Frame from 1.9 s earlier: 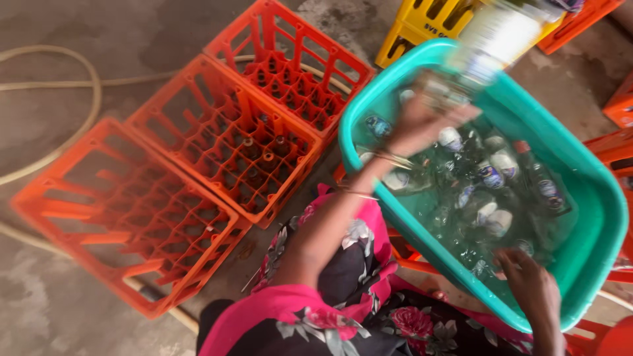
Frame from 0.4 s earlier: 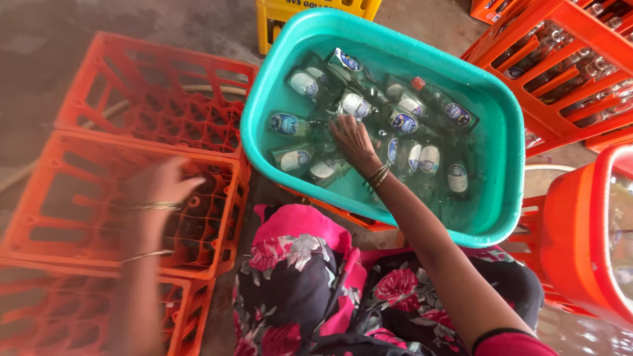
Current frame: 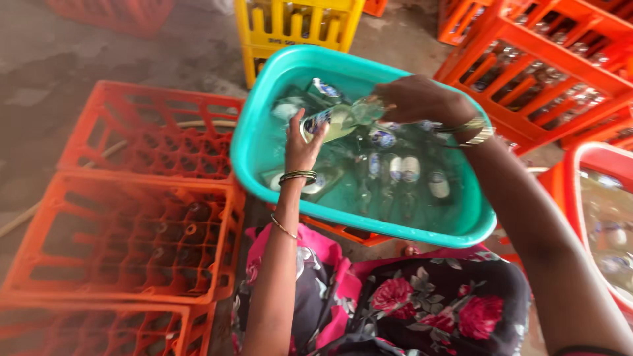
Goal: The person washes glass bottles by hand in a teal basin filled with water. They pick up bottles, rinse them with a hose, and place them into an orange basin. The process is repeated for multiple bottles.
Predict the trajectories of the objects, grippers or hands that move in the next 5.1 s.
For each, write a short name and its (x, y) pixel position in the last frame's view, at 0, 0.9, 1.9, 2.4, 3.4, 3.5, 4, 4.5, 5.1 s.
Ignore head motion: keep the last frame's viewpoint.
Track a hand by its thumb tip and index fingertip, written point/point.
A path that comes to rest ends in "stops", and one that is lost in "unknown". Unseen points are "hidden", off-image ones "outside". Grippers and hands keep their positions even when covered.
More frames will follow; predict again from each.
clear glass soda bottle with label: (338, 120) (395, 173) (381, 166) stops
left hand: (330, 123)/(307, 107) (372, 158)/(366, 155) (362, 144)/(351, 147) (364, 146)/(352, 148) stops
right hand: (380, 122)/(375, 99) (451, 162)/(442, 187) (413, 188)/(419, 168) (413, 189)/(419, 168) (411, 190)/(417, 170) stops

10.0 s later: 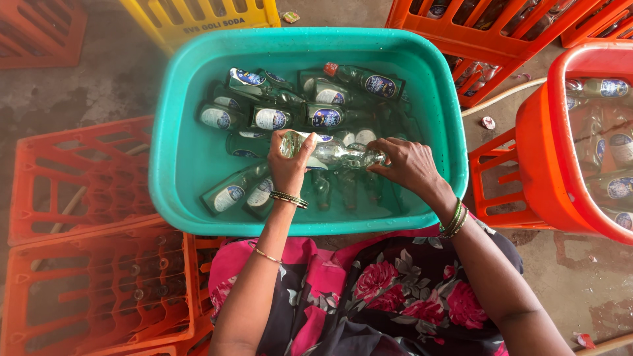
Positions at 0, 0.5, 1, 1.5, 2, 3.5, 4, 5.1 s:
clear glass soda bottle with label: (331, 151) (327, 157) (342, 180) (348, 188) (348, 191) (362, 102) (341, 101) (345, 114)
left hand: (314, 135)/(298, 137) (326, 149)/(305, 141) (327, 205)/(320, 174) (327, 202)/(322, 176) (327, 195)/(317, 172) (365, 149)/(335, 118) (353, 143)/(335, 113) (361, 145)/(340, 124)
right hand: (369, 170)/(371, 147) (363, 186)/(368, 162) (383, 179)/(380, 167) (388, 178)/(380, 166) (389, 176)/(382, 163) (347, 95)/(364, 59) (376, 101)/(391, 83) (346, 54)/(348, 53)

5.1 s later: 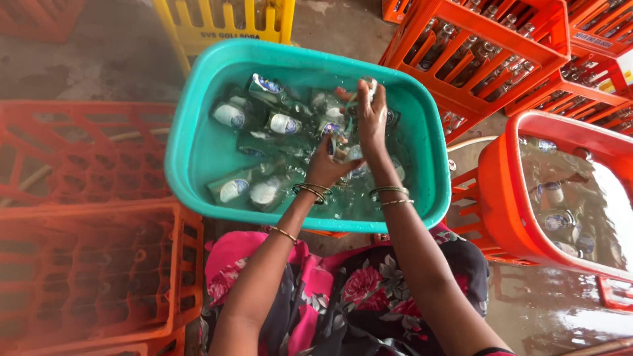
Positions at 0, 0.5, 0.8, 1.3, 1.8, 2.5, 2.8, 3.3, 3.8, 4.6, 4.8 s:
clear glass soda bottle with label: (351, 131) (325, 131) (348, 142) (344, 194) (337, 206) (350, 196) (360, 159) (333, 161) stops
left hand: (359, 161)/(341, 140) (341, 139)/(327, 134) (349, 177)/(332, 154) (320, 208)/(329, 181) (304, 218)/(306, 189) (320, 221)/(319, 194) (340, 181)/(333, 154) (299, 144)/(298, 155) (303, 146)/(302, 167) (315, 140)/(307, 145) (317, 140)/(309, 144)
right hand: (365, 79)/(363, 79) (369, 125)/(357, 126) (394, 132)/(398, 116) (365, 209)/(360, 189) (369, 201)/(368, 186) (372, 185)/(373, 173) (406, 142)/(403, 137) (386, 155)/(382, 152) (394, 156)/(390, 157) (370, 187)/(379, 168) (369, 187)/(379, 168)

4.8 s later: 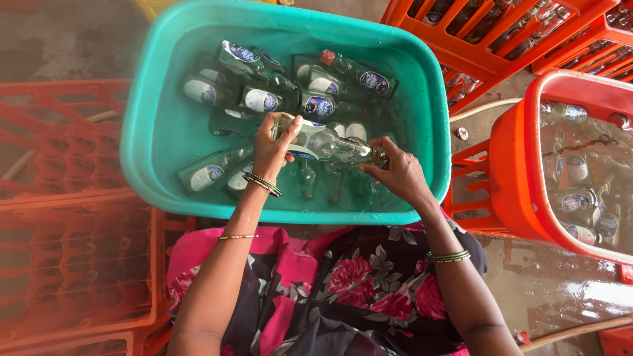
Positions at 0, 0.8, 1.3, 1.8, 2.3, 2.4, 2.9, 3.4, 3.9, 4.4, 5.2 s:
clear glass soda bottle with label: (324, 141) (403, 114) (434, 105) (450, 92) (311, 121) (288, 124) (291, 120) (312, 126) (314, 169) (313, 185) (316, 187)
left hand: (299, 119)/(293, 122) (399, 92)/(373, 94) (456, 86)/(420, 73) (481, 87)/(451, 50) (298, 105)/(299, 109) (268, 106)/(274, 113) (271, 104)/(281, 117) (303, 132)/(289, 111) (293, 190)/(282, 155) (284, 202)/(275, 176) (287, 204)/(280, 175)
right hand: (360, 168)/(372, 146) (430, 141)/(449, 120) (441, 137)/(462, 121) (441, 128)/(461, 115) (351, 148)/(358, 127) (360, 131)/(369, 109) (345, 87)/(339, 83) (353, 144)/(347, 124) (349, 191)/(349, 165) (352, 191)/(353, 173) (356, 193)/(352, 174)

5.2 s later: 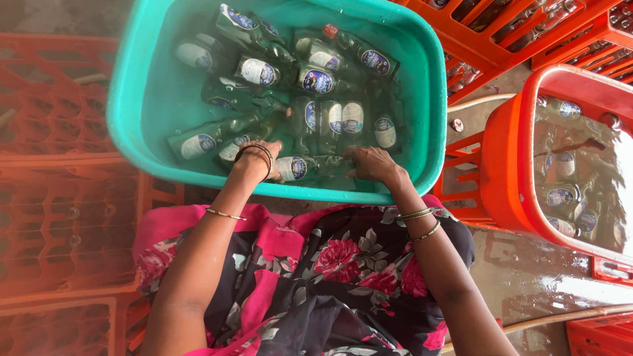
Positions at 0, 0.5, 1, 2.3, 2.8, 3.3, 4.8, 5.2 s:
clear glass soda bottle with label: (309, 167) (309, 167) (316, 158) (333, 114) (337, 121) (324, 116) (322, 115) (320, 90)
left hand: (279, 183)/(273, 153) (280, 184)/(274, 153) (293, 182)/(290, 150) (291, 95)/(292, 108) (296, 98)/(298, 116) (301, 91)/(289, 90) (296, 92)/(296, 80) (330, 130)/(326, 101)
right hand: (349, 176)/(346, 157) (348, 176)/(346, 159) (342, 161)/(340, 138) (394, 117)/(389, 116) (392, 121)/(387, 123) (364, 149)/(369, 130) (347, 154)/(353, 139) (340, 152)/(334, 140)

